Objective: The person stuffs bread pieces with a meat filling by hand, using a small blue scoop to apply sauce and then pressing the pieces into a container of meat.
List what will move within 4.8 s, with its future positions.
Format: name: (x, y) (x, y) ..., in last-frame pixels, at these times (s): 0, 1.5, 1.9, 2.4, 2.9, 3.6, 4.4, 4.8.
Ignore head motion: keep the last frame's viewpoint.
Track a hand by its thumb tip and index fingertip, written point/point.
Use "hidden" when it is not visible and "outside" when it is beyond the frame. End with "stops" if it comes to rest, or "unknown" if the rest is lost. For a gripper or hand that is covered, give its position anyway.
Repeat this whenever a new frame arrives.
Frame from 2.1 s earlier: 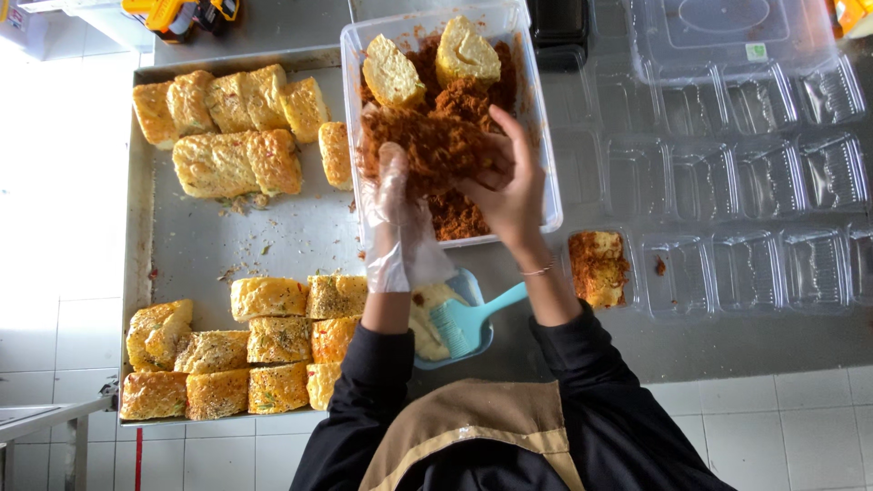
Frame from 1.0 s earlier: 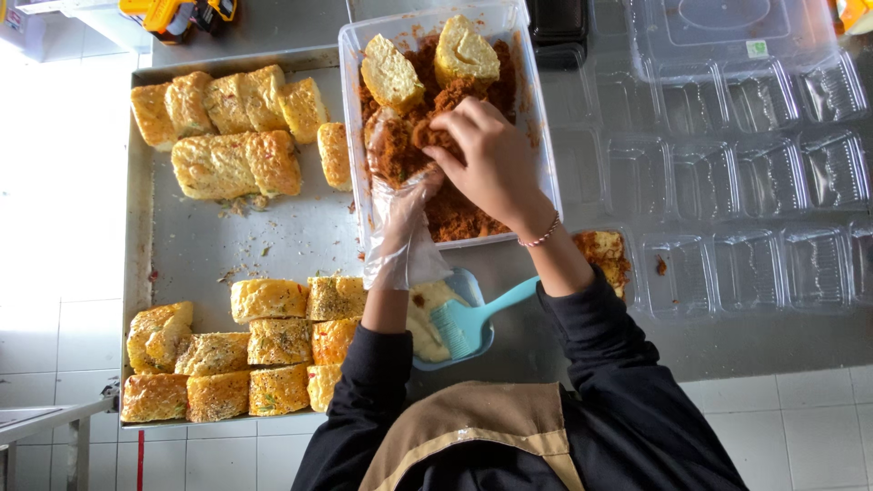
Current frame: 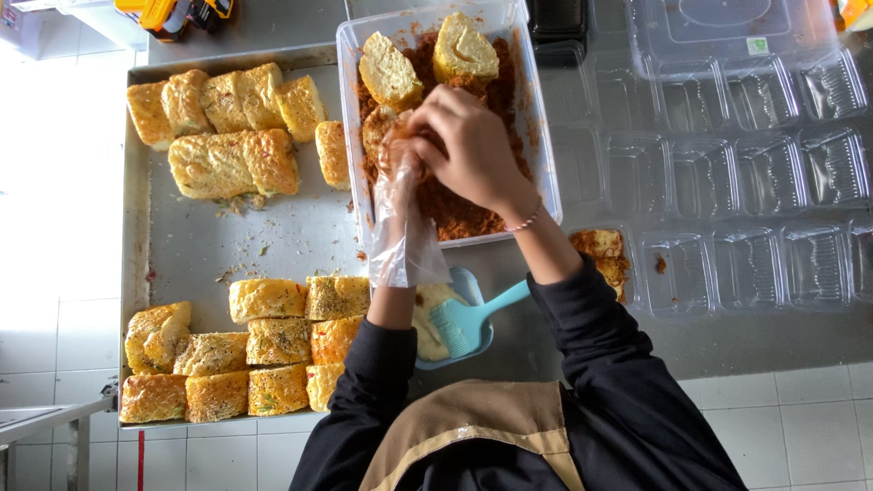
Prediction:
bread piece coated in meat floss: (417, 157) (413, 167) (416, 168) (416, 161) (435, 153) (429, 141) (426, 155) (415, 160)
left hand: (403, 163)/(411, 142) (406, 176)/(389, 146) (387, 170)/(408, 149) (378, 163)/(389, 141) (408, 134)/(416, 105) (411, 149)/(411, 133) (421, 146)/(425, 126) (385, 155)/(400, 143)
right hand: (412, 133)/(414, 127) (451, 168)/(444, 159) (413, 160)/(418, 141) (410, 171)/(396, 127) (459, 173)/(452, 112) (447, 173)/(479, 108) (461, 169)/(456, 148) (472, 217)/(466, 197)

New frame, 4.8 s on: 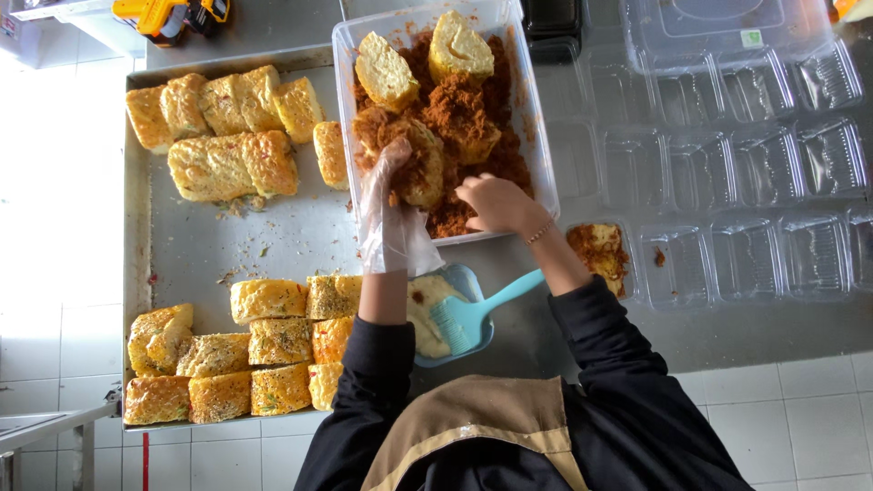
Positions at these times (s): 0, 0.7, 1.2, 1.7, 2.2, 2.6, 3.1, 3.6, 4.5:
left hand: (384, 156)/(398, 145) (405, 158)/(411, 142) (430, 163)/(415, 144) (374, 169)/(380, 139) (392, 158)/(408, 139) (399, 167)/(404, 149) (402, 175)/(412, 153) (413, 167)/(412, 147) (388, 159)/(409, 143)
right hand: (471, 217)/(465, 197) (445, 157)/(453, 137) (428, 134)/(427, 122) (473, 215)/(472, 202) (477, 207)/(493, 204) (483, 136)/(485, 126) (488, 132)/(481, 111) (440, 140)/(445, 118) (440, 159)/(438, 145)

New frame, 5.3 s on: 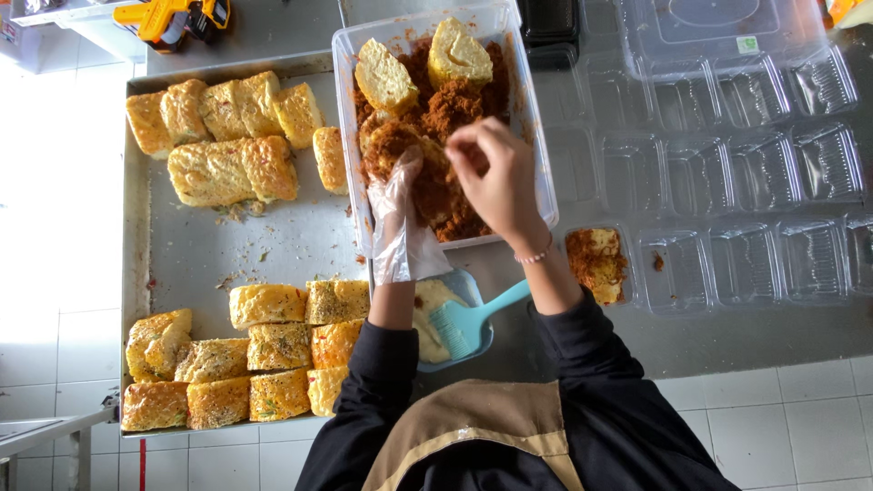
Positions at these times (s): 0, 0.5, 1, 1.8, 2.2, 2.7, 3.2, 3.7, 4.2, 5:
left hand: (407, 172)/(415, 156) (408, 171)/(412, 152) (376, 174)/(381, 149) (415, 169)/(426, 161) (410, 169)/(414, 148) (397, 186)/(391, 156) (379, 192)/(383, 152) (387, 180)/(389, 152) (390, 173)/(404, 156) (380, 173)/(405, 159)
right hand: (447, 152)/(449, 149) (433, 147)/(427, 136) (475, 196)/(488, 200) (423, 147)/(433, 150) (442, 133)/(442, 143) (445, 140)/(446, 140) (470, 132)/(458, 120) (433, 159)/(434, 143) (425, 158)/(433, 147) (414, 163)/(410, 154)

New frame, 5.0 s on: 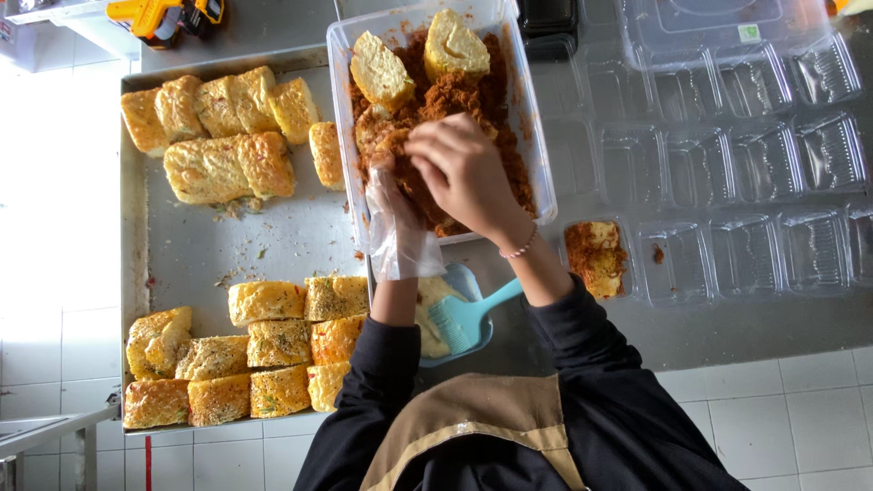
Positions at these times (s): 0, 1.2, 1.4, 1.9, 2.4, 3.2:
left hand: (379, 166)/(404, 152) (397, 160)/(411, 140) (398, 162)/(408, 146) (393, 162)/(409, 148) (386, 165)/(404, 149) (398, 165)/(411, 150)
right hand: (413, 156)/(409, 147) (421, 173)/(425, 137) (417, 145)/(423, 127) (410, 144)/(411, 134) (444, 166)/(439, 153) (434, 162)/(433, 152)

